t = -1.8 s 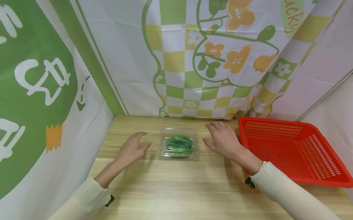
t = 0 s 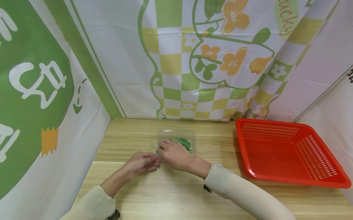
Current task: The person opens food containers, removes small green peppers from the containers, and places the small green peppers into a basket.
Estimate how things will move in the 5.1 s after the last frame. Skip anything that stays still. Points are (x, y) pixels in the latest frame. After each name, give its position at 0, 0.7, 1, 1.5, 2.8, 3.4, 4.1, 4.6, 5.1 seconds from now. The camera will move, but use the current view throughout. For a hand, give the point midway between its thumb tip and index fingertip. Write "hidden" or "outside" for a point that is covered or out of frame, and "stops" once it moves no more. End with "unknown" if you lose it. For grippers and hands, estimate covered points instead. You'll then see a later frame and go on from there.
left hand: (154, 157) (154, 157) (154, 157) (154, 157) (153, 157) (151, 157) (142, 139) (157, 139) (169, 146)
right hand: (155, 155) (154, 154) (154, 154) (153, 155) (153, 155) (160, 148) (182, 137) (194, 139) (195, 149)

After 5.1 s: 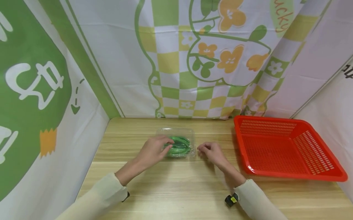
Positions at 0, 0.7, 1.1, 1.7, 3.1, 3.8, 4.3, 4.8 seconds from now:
left hand: (168, 144) (181, 150) (187, 152) (188, 153) (187, 150) (185, 149) (185, 150) (187, 147)
right hand: (194, 147) (190, 154) stops

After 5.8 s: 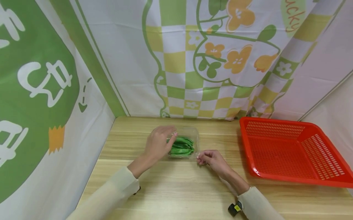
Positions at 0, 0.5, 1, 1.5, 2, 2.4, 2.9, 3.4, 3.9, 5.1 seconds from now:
left hand: (173, 131) (166, 121) (160, 113) (157, 112) (159, 115) (158, 117) (159, 118) (160, 123) (160, 127) (161, 132)
right hand: (193, 156) (193, 156) (193, 156) (193, 157) (193, 158) (193, 159) (193, 160) (193, 161) (193, 164) (194, 170)

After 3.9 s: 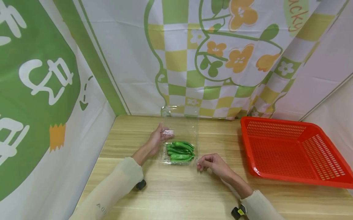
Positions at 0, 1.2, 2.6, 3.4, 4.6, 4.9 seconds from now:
left hand: (161, 126) (161, 131) (158, 134) (158, 139) (158, 142) (158, 142)
right hand: (194, 163) (195, 170) (196, 167) (199, 152) (179, 146) (177, 147)

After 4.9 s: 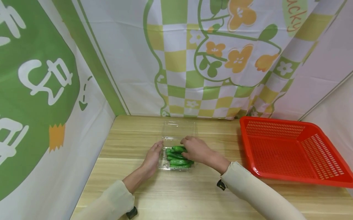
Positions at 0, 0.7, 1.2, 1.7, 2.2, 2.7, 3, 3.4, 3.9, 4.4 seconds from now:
small green pepper: (181, 149) (178, 149) (178, 148) (178, 147) (178, 145) (182, 142) (187, 139) (195, 134) (211, 126) (228, 118)
right hand: (177, 147) (176, 150) (177, 147) (176, 147) (175, 147) (179, 146) (184, 143) (191, 138) (207, 131) (225, 123)

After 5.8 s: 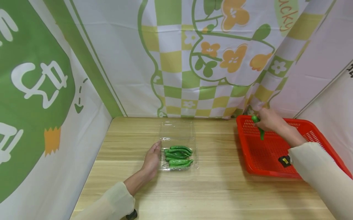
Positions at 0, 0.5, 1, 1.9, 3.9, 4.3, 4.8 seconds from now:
small green pepper: (259, 126) (259, 132) (258, 136) (254, 141) (249, 146) stops
right hand: (250, 124) (250, 131) (249, 135) (245, 139) (243, 141) (248, 135) (250, 124)

